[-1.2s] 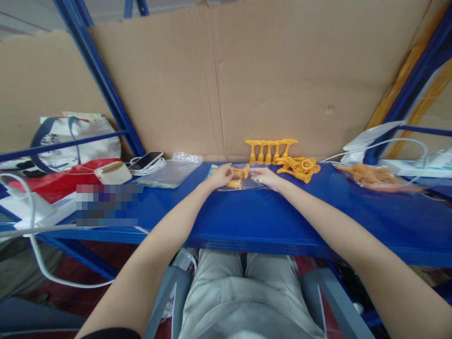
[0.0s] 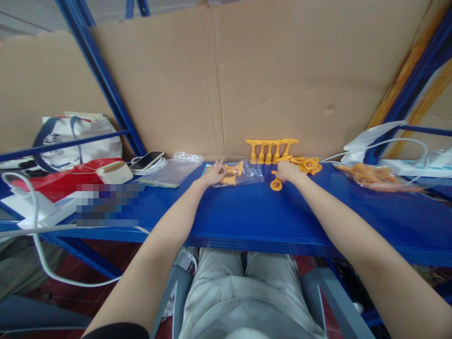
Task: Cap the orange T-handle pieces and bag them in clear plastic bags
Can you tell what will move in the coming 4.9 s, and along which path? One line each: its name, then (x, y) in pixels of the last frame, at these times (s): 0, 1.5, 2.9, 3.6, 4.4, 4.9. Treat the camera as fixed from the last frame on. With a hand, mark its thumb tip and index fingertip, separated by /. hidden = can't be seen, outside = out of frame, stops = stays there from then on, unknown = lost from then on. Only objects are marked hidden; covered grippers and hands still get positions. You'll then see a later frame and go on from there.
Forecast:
orange T-handle piece: (278, 179) (250, 172) (239, 174) (235, 171) stops
orange T-handle piece: hidden hidden (290, 164) (287, 163) (272, 174) (267, 165)
left hand: (226, 172)/(226, 175) (222, 165)/(222, 163) unknown
right hand: (276, 173)/(278, 173) (257, 176)/(257, 175) (251, 177)/(249, 174) (285, 163)/(285, 160) (277, 175)/(273, 178) (273, 167)/(272, 166)

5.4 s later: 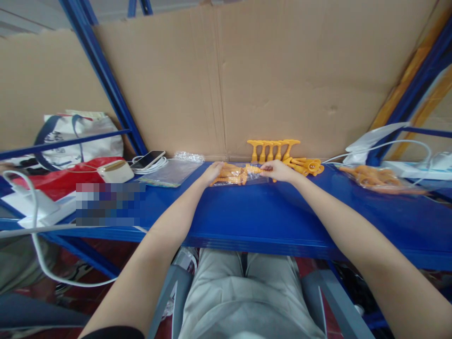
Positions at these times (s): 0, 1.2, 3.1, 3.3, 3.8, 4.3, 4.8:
orange T-handle piece: (257, 170) (256, 177) (243, 178) (244, 178) (241, 178) hidden hidden
right hand: (259, 175)/(258, 175) (264, 170)/(264, 171) (247, 177)/(250, 175) (248, 177)/(250, 175) (246, 177)/(249, 176) (250, 177)/(248, 174) (256, 172)/(258, 176)

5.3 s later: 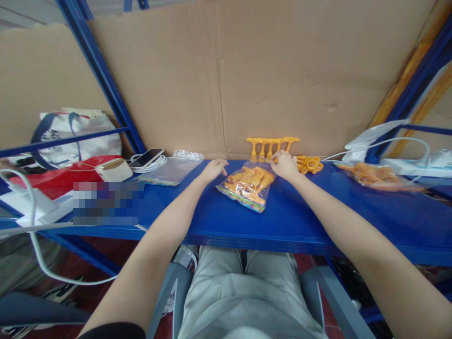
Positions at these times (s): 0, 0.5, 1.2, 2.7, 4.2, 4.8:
clear plastic bag with colorful header: (249, 185) (246, 187) (242, 191) (244, 189) (257, 173) (398, 128)
left hand: (226, 162)/(229, 166) (232, 165)/(234, 169) (229, 172)/(226, 165) (222, 170)/(227, 174) (213, 157)/(219, 161) (216, 160)/(221, 163)

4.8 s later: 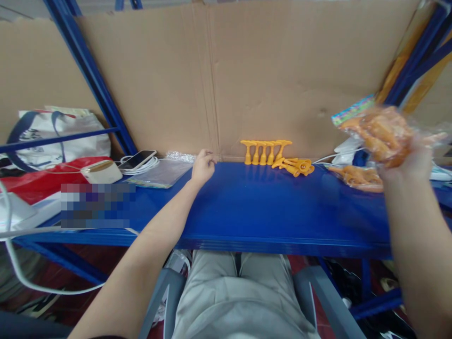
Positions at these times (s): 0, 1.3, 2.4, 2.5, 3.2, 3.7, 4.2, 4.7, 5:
clear plastic bag with colorful header: (381, 134) (370, 173) stops
left hand: (210, 162)/(215, 165) (212, 163)/(218, 167) (213, 164)/(219, 167) (213, 164)/(219, 167) (213, 164)/(219, 168) (213, 165)/(219, 168) (210, 173)/(211, 169) (196, 174)/(189, 170) (196, 174)/(188, 170)
right hand: (404, 134)/(388, 114) (364, 164)/(406, 160) (340, 173)/(355, 164) (340, 174)/(356, 166) (347, 165)/(352, 163) (348, 166)/(348, 163) (335, 166)/(344, 162) (300, 150)/(302, 153) (287, 164)/(288, 166)

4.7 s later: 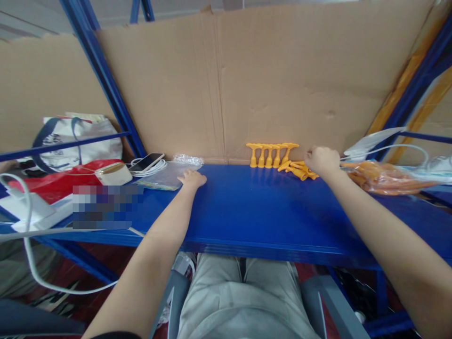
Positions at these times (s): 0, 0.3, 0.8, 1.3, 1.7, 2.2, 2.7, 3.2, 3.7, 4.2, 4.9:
clear plastic bag with colorful header: (172, 174) (172, 174) (172, 174) (172, 174) (173, 174) (175, 175) (175, 175) (183, 175) (179, 174) (214, 157) (237, 177)
left hand: (202, 176)/(195, 172) (202, 176)/(194, 172) (202, 175)/(194, 172) (202, 176)/(194, 172) (203, 177)/(196, 174) (198, 177)/(196, 172) (193, 174)/(194, 171) (200, 178)/(203, 171) (193, 174)/(193, 173) (216, 164)/(221, 164) (208, 173)/(209, 172)
right hand: (307, 153)/(310, 156) (294, 167)/(295, 169) (293, 173)/(294, 175) (293, 173)/(294, 175) (293, 173)/(293, 175) (293, 173)/(293, 176) (293, 174)/(293, 177) (294, 174)/(293, 178) (293, 173)/(293, 177) stops

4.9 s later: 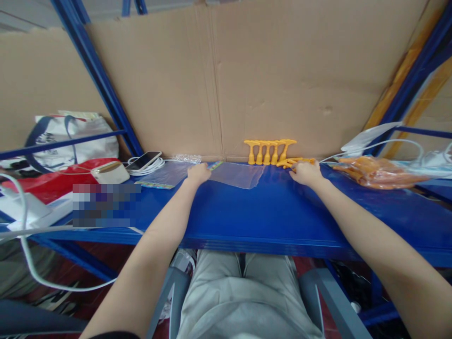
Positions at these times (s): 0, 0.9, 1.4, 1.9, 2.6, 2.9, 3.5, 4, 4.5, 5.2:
clear plastic bag with colorful header: (235, 174) (234, 175) (234, 174) (233, 174) (233, 174) (234, 175) (241, 175) (252, 177) (264, 180) (260, 182)
orange T-handle piece: (288, 165) (290, 167) (286, 169) (284, 171) (270, 175) (266, 177) (263, 177) (256, 177) (251, 178) (245, 182)
left hand: (206, 170)/(207, 169) (206, 171)/(206, 166) (204, 172)/(205, 169) (203, 171)/(204, 168) (202, 171)/(204, 169) (203, 172)/(205, 169) (214, 173)/(215, 171) (225, 177)/(226, 174) (234, 177)/(237, 173) (236, 177)/(239, 171)
right hand: (291, 170)/(291, 170) (290, 172)/(290, 169) (291, 170)/(293, 168) (290, 174)/(291, 173) (277, 177)/(274, 175) (275, 178)/(271, 176) (270, 178)/(268, 176) (264, 179)/(262, 177) (261, 183)/(258, 179) (259, 188)/(254, 180)

